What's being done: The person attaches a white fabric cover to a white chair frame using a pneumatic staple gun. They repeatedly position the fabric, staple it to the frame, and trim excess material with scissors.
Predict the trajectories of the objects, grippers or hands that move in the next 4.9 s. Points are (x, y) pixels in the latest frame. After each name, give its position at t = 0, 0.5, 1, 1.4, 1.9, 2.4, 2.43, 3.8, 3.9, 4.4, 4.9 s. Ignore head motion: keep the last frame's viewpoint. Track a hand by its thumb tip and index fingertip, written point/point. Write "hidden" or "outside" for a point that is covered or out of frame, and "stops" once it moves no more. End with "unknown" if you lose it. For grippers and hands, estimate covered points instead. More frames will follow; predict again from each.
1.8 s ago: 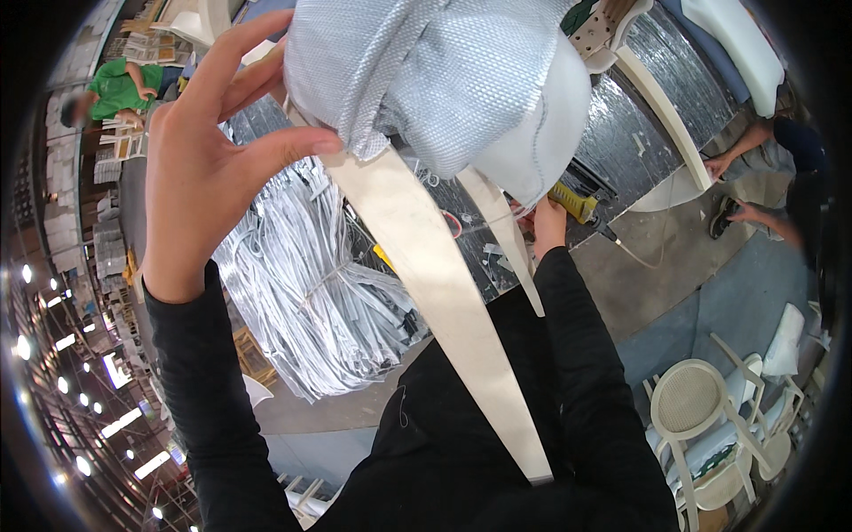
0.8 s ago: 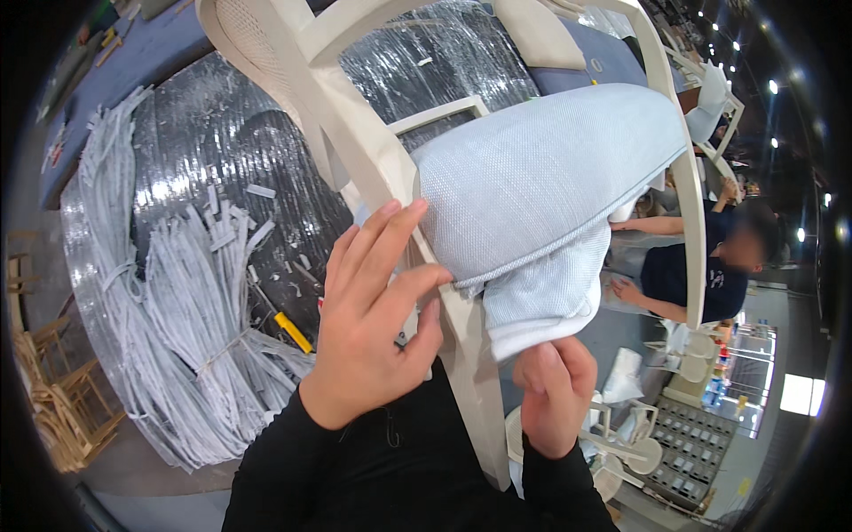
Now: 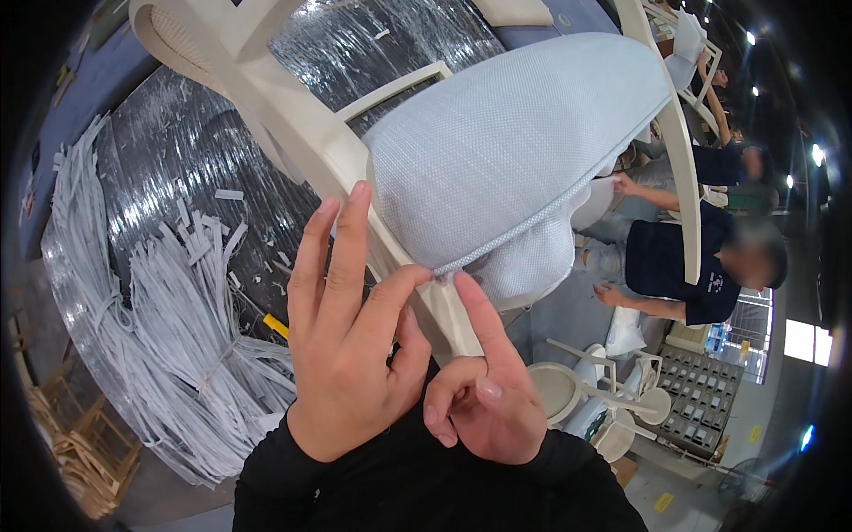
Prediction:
left hand: (393, 313)/(403, 277) (381, 316)/(400, 279) (379, 319)/(405, 280) (358, 302)/(393, 261) (385, 305)/(406, 274) (382, 318)/(407, 274) (381, 318)/(407, 275) (422, 260)/(436, 163) (434, 258)/(440, 160) (415, 295)/(375, 228) (424, 323)/(421, 334)
right hand: (489, 375)/(450, 286) (465, 364)/(434, 287) (468, 360)/(432, 285) (517, 358)/(468, 281) (533, 362)/(484, 276) (508, 367)/(447, 281) (509, 366)/(447, 281) (494, 328)/(503, 262) (501, 304)/(486, 260) (512, 306)/(514, 273) (413, 329)/(410, 310)

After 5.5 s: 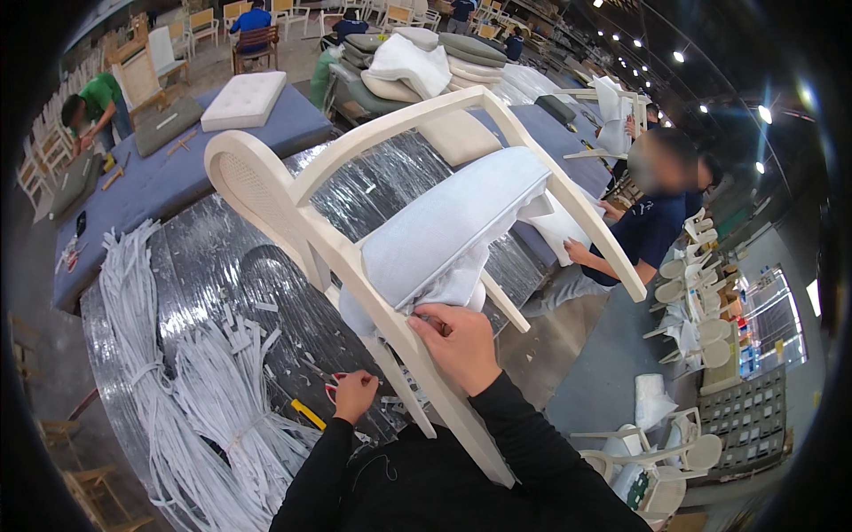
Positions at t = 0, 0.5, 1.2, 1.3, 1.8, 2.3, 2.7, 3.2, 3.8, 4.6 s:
yellow pneumatic staple gun: hidden hidden (430, 353) (430, 353) (431, 357) (451, 358) (521, 376) (481, 341) (467, 311) (464, 324)
left hand: (376, 378)/(370, 381) (394, 323)/(402, 307) (410, 291)/(421, 287) (403, 281)/(419, 274) (400, 305)/(428, 276) (399, 289)/(425, 283) (375, 236)/(369, 226) (362, 225)/(357, 230) (375, 231)/(371, 238) (367, 227)/(364, 236)
right hand: (416, 320)/(422, 313) (401, 306)/(400, 307) (429, 364)/(422, 364) (433, 365)/(424, 366) (435, 347)/(420, 345) (452, 348)/(439, 348) (509, 391)/(506, 368) (470, 359)/(480, 315) (464, 317)/(463, 280) (452, 338)/(464, 294)

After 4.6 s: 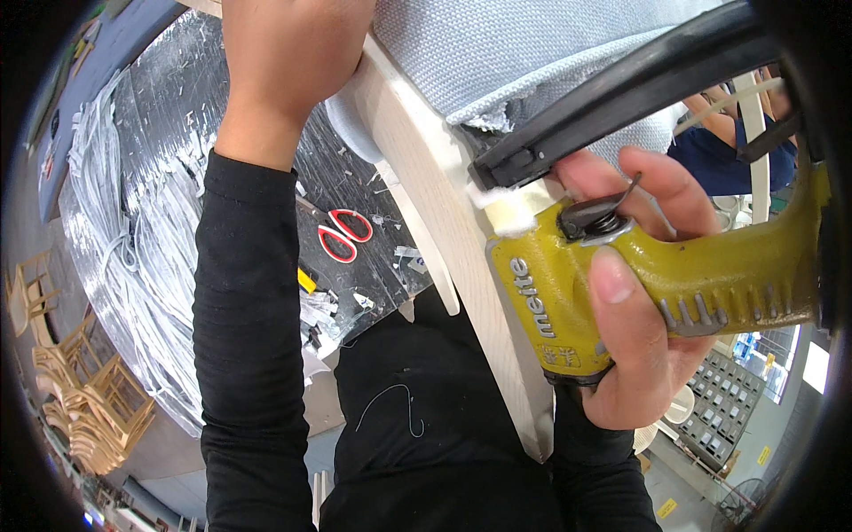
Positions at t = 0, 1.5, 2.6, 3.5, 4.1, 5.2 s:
yellow pneumatic staple gun: (646, 233) (631, 237) (611, 259) (458, 199) stops
red and white handled scissors: (332, 226) (332, 226) (332, 226) (321, 237) (272, 341) (256, 286)
left hand: outside outside (303, 81)/(302, 55) (342, 255)/(329, 261) (308, 441)/(289, 408) (257, 401)/(230, 368)
right hand: (604, 264)/(631, 136) (622, 272)/(652, 133) (613, 263)/(613, 218) (468, 198)/(467, 204) (478, 170)/(502, 141) (466, 175)/(477, 156)

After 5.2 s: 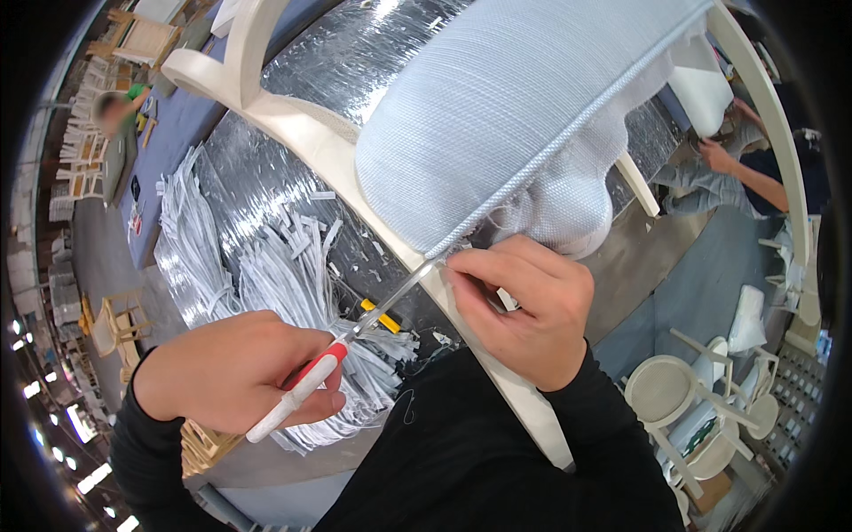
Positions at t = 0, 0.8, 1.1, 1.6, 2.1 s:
red and white handled scissors: (339, 346) (340, 358) (344, 370) (350, 350) (381, 323)
left hand: (334, 410)/(322, 393) (330, 409)/(304, 402) (327, 431)/(325, 407) (328, 399)/(318, 380) (390, 343)/(379, 333)
right hand: (464, 273)/(461, 266) (469, 278)/(465, 268) (474, 283)/(470, 275) (476, 286)/(478, 278) (567, 309)/(568, 302)

